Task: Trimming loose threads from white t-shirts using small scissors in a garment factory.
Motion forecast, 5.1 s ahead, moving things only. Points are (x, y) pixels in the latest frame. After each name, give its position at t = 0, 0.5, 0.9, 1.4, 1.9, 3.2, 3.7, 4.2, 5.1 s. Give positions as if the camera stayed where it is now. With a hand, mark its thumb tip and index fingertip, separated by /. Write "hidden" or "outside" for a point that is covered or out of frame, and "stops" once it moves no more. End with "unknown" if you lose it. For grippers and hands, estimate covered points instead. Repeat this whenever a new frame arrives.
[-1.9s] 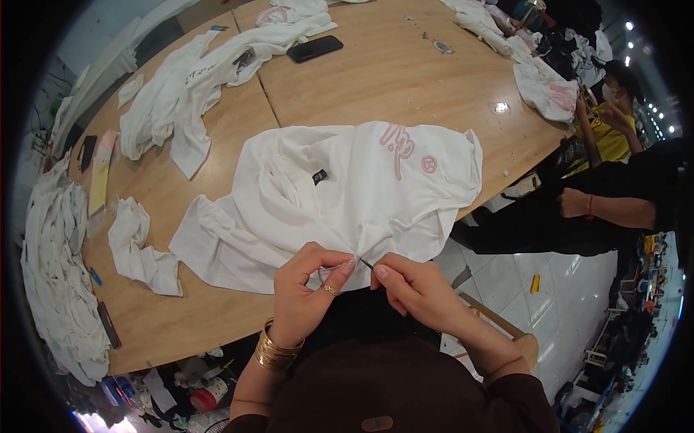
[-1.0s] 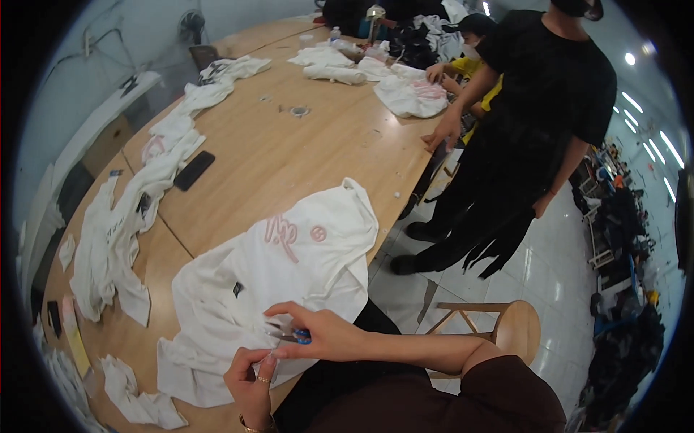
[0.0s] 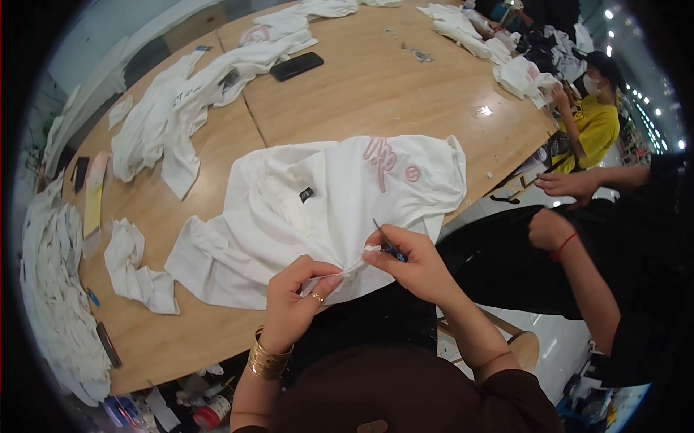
white t-shirt with pink lettering: (325, 216) (320, 220) (322, 221) (357, 203) (391, 207) (374, 207) (354, 206) (319, 215) (318, 217)
small blue-handled thread snips: (389, 245) (370, 280) (366, 280) (359, 269) hidden (327, 265) (337, 257) (362, 281) (362, 279)
left hand: (336, 280)/(335, 273) (339, 278)/(338, 271) (340, 280)/(338, 272) (334, 274)/(330, 269) (318, 263)/(314, 261) (318, 262)/(307, 253) (306, 269)/(303, 268) (328, 275)/(327, 268) (336, 279)/(335, 269)
right hand: (364, 258)/(370, 253) (369, 288)/(377, 294) (366, 288)/(371, 291) (355, 282)/(364, 279) (334, 264)/(333, 284) (335, 273)/(334, 255) (344, 263)/(341, 246) (358, 289)/(367, 293) (357, 288)/(369, 296)

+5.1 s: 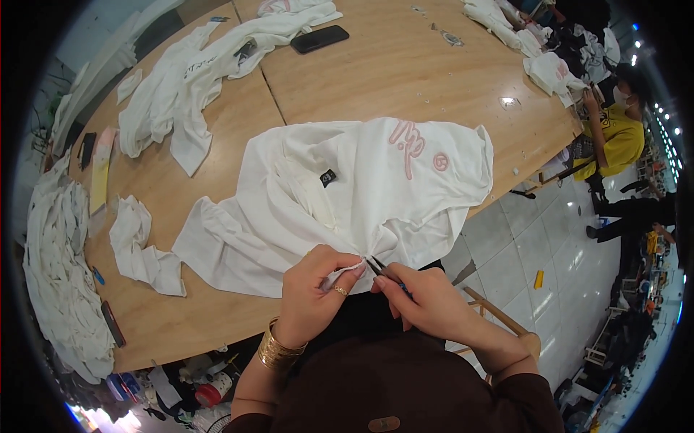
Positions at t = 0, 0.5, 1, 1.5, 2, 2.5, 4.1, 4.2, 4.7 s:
white t-shirt with pink lettering: (342, 204) (332, 202) (286, 218) (284, 221) (291, 218) (323, 205) (420, 190) (421, 190) (416, 186)
small blue-handled thread snips: (384, 273) (394, 255) (415, 216) (417, 217) (428, 213) (396, 277) hidden hidden (365, 242)
left hand: (357, 271)/(356, 260) (354, 270)/(354, 260) (378, 241)/(372, 237) (375, 236)/(366, 235) (388, 251)/(377, 247) (363, 269)/(358, 263) (335, 248)/(330, 249) (336, 249)/(331, 250) (331, 252)/(326, 254)
right hand: (379, 283)/(389, 291) (390, 243)/(381, 264) (394, 228)/(399, 227) (395, 226)/(401, 224) (409, 221)/(412, 216) (386, 284)/(390, 284) (354, 264)/(350, 261) (354, 263)/(351, 261) (356, 252)/(362, 232)

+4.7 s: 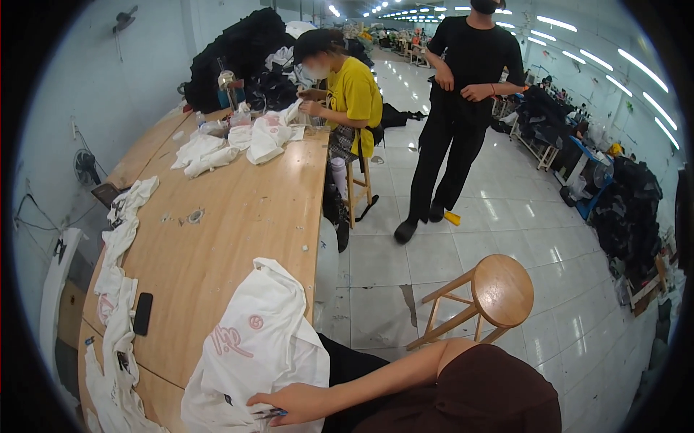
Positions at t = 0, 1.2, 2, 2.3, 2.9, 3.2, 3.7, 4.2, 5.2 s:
white t-shirt with pink lettering: (255, 357) (253, 375) (250, 377) (246, 379) (247, 384) (247, 385) (248, 381) (246, 387) (246, 392)
small blue-handled thread snips: (272, 412) (270, 427) (276, 427) (276, 425) (273, 421) (274, 415) (236, 418) (262, 428) outside
right hand: (273, 423)/(266, 410) (279, 430)/(269, 423) (284, 431)/(272, 425) (283, 429)/(273, 423) (281, 423)/(272, 417) (282, 419)/(271, 413) (241, 424)/(229, 413) outside/(259, 426) outside/(275, 430)

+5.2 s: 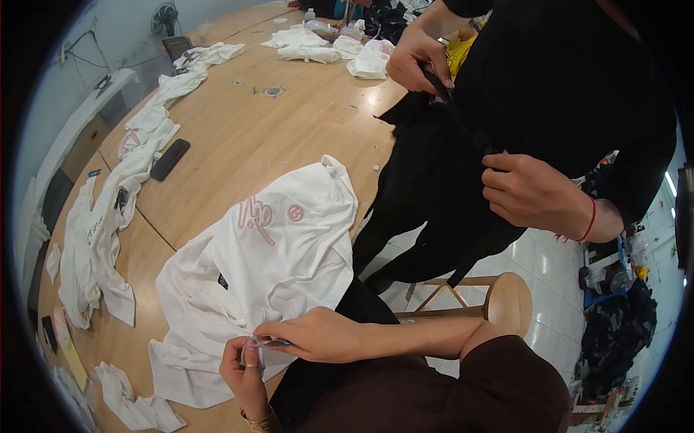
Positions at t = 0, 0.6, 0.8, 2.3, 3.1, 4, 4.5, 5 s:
white t-shirt with pink lettering: (255, 279) (258, 278) (260, 277) (231, 306) (232, 304) (229, 305) (232, 304) (246, 291)
small blue-handled thread snips: (271, 342) (270, 350) (270, 351) (297, 342) (289, 337) (291, 335) (289, 337) (316, 299)
left hand: (250, 343)/(252, 346) (250, 346)/(249, 345) (250, 346)/(249, 345) (266, 341)/(265, 338) (267, 341)/(265, 337) (266, 343)/(263, 337) (269, 345)/(265, 336) (272, 341)/(272, 338)
right hand: (279, 350)/(265, 334) (281, 354)/(266, 338) (279, 356)/(267, 340) (299, 351)/(294, 342) (292, 344)/(296, 339) (295, 337)/(303, 340) (292, 337)/(304, 345) (289, 312)/(293, 306)

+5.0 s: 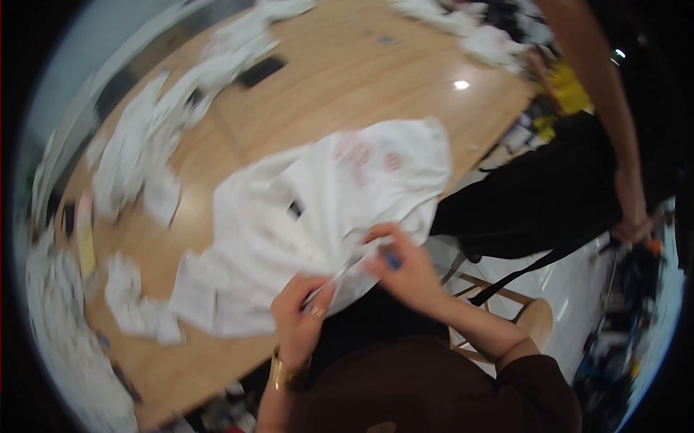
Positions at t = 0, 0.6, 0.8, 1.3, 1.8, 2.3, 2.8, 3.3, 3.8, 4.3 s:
white t-shirt with pink lettering: (314, 227) (371, 205) (356, 203) (307, 226) stops
small blue-handled thread snips: (388, 255) (321, 253) (321, 232) (362, 283) (354, 277) (357, 278) (357, 280) (356, 277) (369, 277) (357, 278)
left hand: (325, 287)/(325, 284) (287, 273)/(283, 271) (292, 270)/(288, 270) (327, 275)/(326, 271) (333, 281)/(331, 274) stops
right hand: (357, 261)/(360, 256) (322, 271)/(323, 256) (328, 249)/(329, 233) (361, 294)/(364, 291) (358, 283)/(365, 287) (366, 273)/(372, 296) (363, 280)/(371, 298) (362, 276)/(374, 296) (368, 261)/(370, 294) (364, 276)/(372, 301)

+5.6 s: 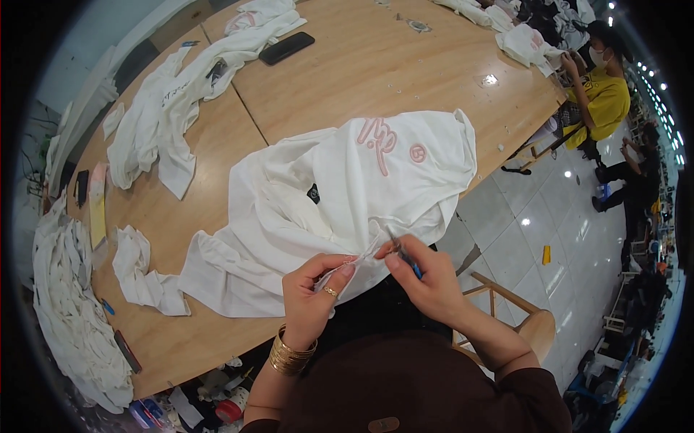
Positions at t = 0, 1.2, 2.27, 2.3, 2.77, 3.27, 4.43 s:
white t-shirt with pink lettering: (331, 211) (330, 211) (330, 211) (331, 211) (324, 214) (324, 214) (323, 224)
small blue-handled thread snips: (403, 253) (375, 267) (388, 253) (397, 254) (394, 220) (374, 270) (372, 303)
left hand: (348, 269)/(351, 259) (348, 273)/(351, 263) (334, 263)/(336, 260) (330, 259)/(332, 257) (331, 238)/(325, 240) (335, 250)/(335, 257) (327, 266)/(326, 266)
right hand: (392, 255)/(388, 255) (385, 261)/(386, 291) (375, 257)/(379, 248) (376, 254)/(380, 245) (386, 229)/(388, 216) (374, 278)/(371, 277) (377, 277)/(361, 311)

